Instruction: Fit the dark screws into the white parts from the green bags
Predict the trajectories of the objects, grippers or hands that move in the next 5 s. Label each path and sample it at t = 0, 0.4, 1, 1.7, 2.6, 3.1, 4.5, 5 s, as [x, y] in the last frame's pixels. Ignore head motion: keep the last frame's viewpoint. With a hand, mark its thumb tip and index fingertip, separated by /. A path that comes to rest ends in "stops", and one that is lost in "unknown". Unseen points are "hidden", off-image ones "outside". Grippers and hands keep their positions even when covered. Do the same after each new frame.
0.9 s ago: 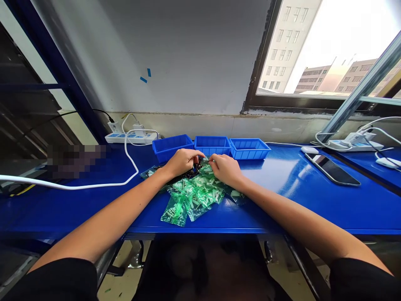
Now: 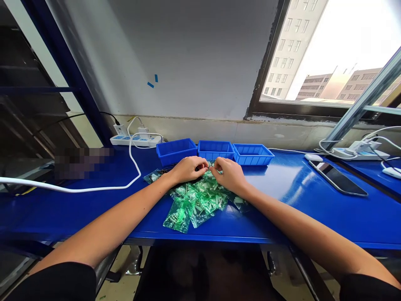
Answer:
green plastic bag of white parts: hidden hidden [214, 170] [213, 156] [215, 160] stops
dark screw with white part: [210, 166] [217, 158] [224, 152] hidden hidden hidden hidden hidden
left hand: [206, 170]/[207, 171] [205, 167]/[209, 166] [203, 176]/[211, 177] [208, 160]/[208, 157] [210, 164]/[209, 166] [209, 164]/[206, 167] stops
right hand: [211, 169]/[212, 169] [221, 159]/[219, 160] [226, 155]/[223, 155] [216, 156]/[219, 154] [216, 156]/[216, 160] [215, 157]/[214, 162] [215, 155]/[220, 159] [214, 158]/[219, 162]

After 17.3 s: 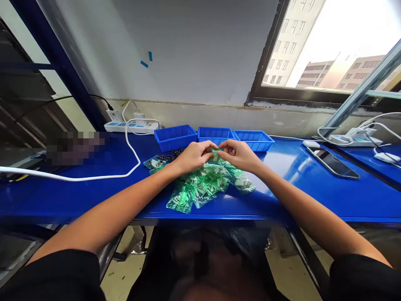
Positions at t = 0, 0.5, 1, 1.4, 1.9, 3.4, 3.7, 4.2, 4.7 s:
green plastic bag of white parts: [216, 156] [219, 152] [220, 153] [223, 154] [227, 158] [229, 161] [228, 163] [227, 163] [227, 159]
left hand: [214, 153]/[219, 150] [213, 147]/[214, 147] [213, 150]/[215, 147] [215, 154]/[216, 149] [220, 157]/[223, 151] [221, 158]/[219, 161] [221, 161]/[219, 160] [221, 163]/[217, 161] [220, 159]/[219, 155]
right hand: [219, 151]/[220, 150] [221, 147]/[226, 148] [219, 144]/[224, 147] [219, 143]/[225, 145] [225, 149]/[229, 140] [224, 152]/[226, 142] [223, 154]/[224, 143] [223, 155]/[225, 145] [224, 151]/[225, 143]

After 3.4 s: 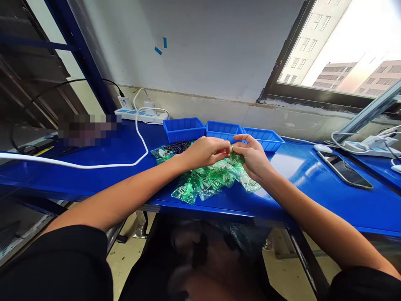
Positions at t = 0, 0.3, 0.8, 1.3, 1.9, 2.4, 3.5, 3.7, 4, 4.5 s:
green plastic bag of white parts: [236, 159] [236, 161] [234, 161] [235, 156] [235, 157] [223, 139] [216, 152] stops
small white plastic part: hidden hidden hidden hidden hidden [232, 151] [220, 150] [220, 150] [220, 151] [226, 146]
left hand: [228, 155]/[225, 158] [228, 158]/[226, 157] [227, 160]/[223, 158] [227, 156]/[226, 152] [229, 154]/[227, 154] [218, 133]/[213, 132] [209, 146]/[210, 148] [209, 147]/[211, 148] [210, 145]/[210, 147] [224, 144]/[223, 147]
right hand: [232, 149]/[234, 139] [231, 151]/[232, 140] [231, 152]/[233, 142] [232, 148]/[234, 140] [231, 146]/[233, 139] [233, 139]/[235, 138] [222, 153]/[220, 151] [221, 154]/[219, 152] [221, 155]/[217, 152] [224, 150]/[224, 154]

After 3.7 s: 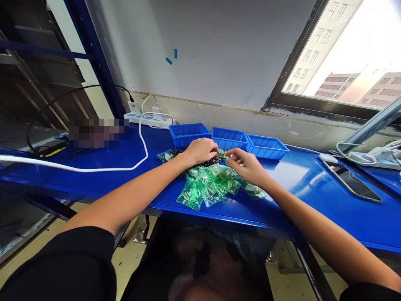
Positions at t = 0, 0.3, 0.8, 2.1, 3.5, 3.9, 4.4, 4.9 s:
left hand: [214, 153]/[216, 154] [215, 151]/[215, 152] [229, 150]/[228, 153] [226, 149]/[229, 152] [229, 154]/[225, 158] stops
right hand: [226, 161]/[224, 158] [226, 162]/[222, 158] [229, 157]/[229, 160] [231, 153]/[225, 158] [230, 158]/[227, 156] stops

